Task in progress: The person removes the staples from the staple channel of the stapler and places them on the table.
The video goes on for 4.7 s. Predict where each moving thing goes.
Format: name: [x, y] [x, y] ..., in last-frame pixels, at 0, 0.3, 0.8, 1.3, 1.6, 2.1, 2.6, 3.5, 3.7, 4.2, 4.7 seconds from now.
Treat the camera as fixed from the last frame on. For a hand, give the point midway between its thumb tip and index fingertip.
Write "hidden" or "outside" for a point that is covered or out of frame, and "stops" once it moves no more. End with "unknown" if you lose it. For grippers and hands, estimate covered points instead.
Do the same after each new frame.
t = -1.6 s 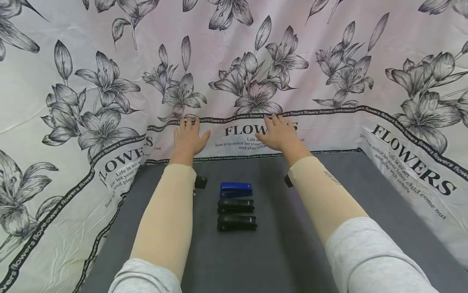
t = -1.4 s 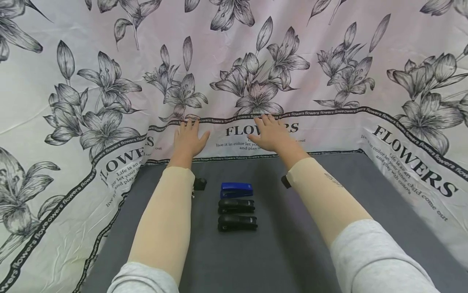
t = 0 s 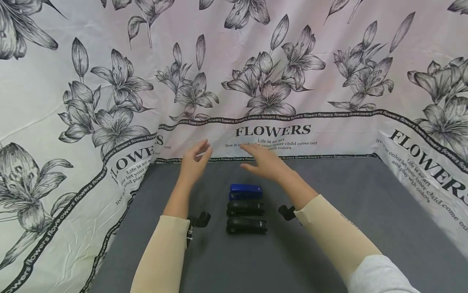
blue stapler: [246, 191] [246, 191] [246, 191] [233, 191] [233, 192] [236, 191] [244, 194] [248, 193] [248, 193] [251, 193] [254, 193]
left hand: [214, 144] [217, 158] [223, 179] [233, 193] stops
right hand: [244, 156] [239, 165] [236, 178] [234, 189] [234, 190] [237, 185] [245, 178] [264, 172] [268, 172] [279, 175] [288, 182]

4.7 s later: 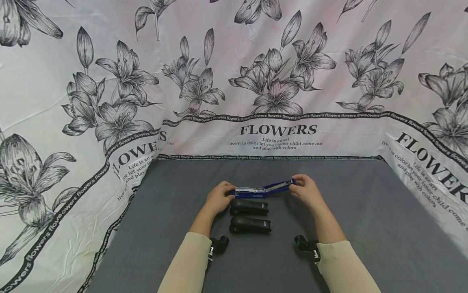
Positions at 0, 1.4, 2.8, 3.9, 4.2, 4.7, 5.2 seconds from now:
blue stapler: [258, 193] [256, 193] [248, 194] [256, 193] stops
silver strip of staples: hidden hidden [250, 189] [265, 180] [271, 180] [282, 177] [295, 176]
right hand: [294, 182] [273, 180] [252, 186] [272, 178] [278, 177] [289, 174] [303, 174]

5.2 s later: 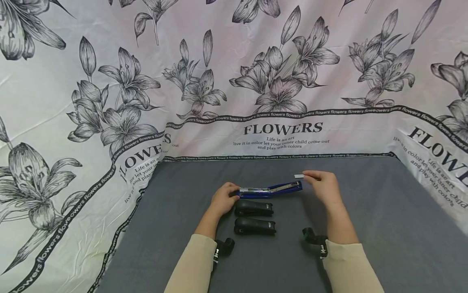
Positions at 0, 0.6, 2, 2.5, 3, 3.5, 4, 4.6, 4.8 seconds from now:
blue stapler: [263, 193] [264, 194] [264, 193] [263, 193] [259, 194] [250, 195] [246, 196] stops
silver strip of staples: [299, 176] [314, 182] [315, 192] stops
right hand: [307, 174] [322, 180] [312, 178] [283, 173] [264, 179] [256, 190] [251, 190] [249, 187] [249, 185]

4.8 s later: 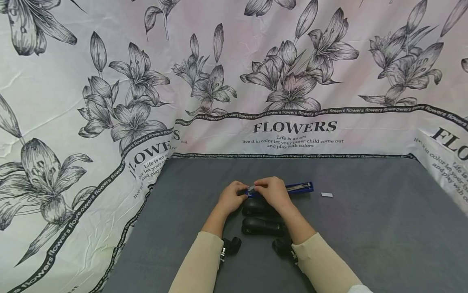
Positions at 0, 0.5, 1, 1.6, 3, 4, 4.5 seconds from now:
blue stapler: [254, 195] [272, 195] [275, 196] [278, 196] [278, 196] [264, 198] [264, 198]
silver strip of staples: [252, 187] [263, 178] [286, 172] [314, 170] [347, 196] stops
left hand: [252, 190] [252, 190] [252, 191] [252, 191] [252, 190] [252, 211] [252, 211]
right hand: [258, 185] [271, 176] [293, 170] [321, 168] [354, 194] [332, 177] [283, 181]

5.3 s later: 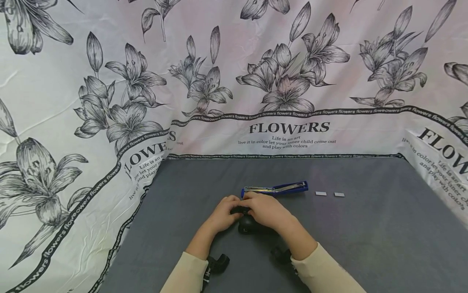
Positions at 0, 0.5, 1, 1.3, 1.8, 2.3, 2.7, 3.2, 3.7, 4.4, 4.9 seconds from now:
black stapler: [244, 210] [247, 208] [258, 210] [260, 208] [263, 210] [267, 209] [267, 210] [266, 209] [262, 210] stops
right hand: [247, 207] [249, 202] [261, 195] [272, 193] [290, 191] [309, 201] [306, 199] [282, 191] [270, 209] [265, 206] [264, 204]

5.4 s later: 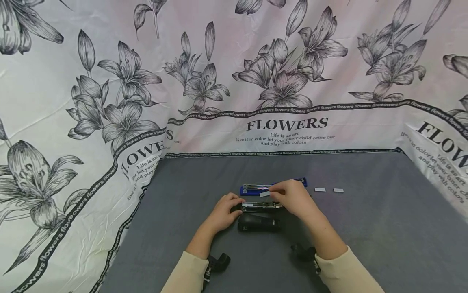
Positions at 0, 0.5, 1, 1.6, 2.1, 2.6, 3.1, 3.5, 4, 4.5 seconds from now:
black stapler: [265, 207] [267, 207] [267, 207] [267, 207] [268, 207] [267, 206] [267, 207] [267, 207] [259, 208] [251, 209]
silver strip of staples: [265, 194] [284, 184] [308, 180] [328, 194] [322, 206] stops
right hand: [273, 192] [293, 183] [316, 180] [334, 195] [331, 205] [331, 203] [315, 182] [285, 184] [260, 198] [257, 210]

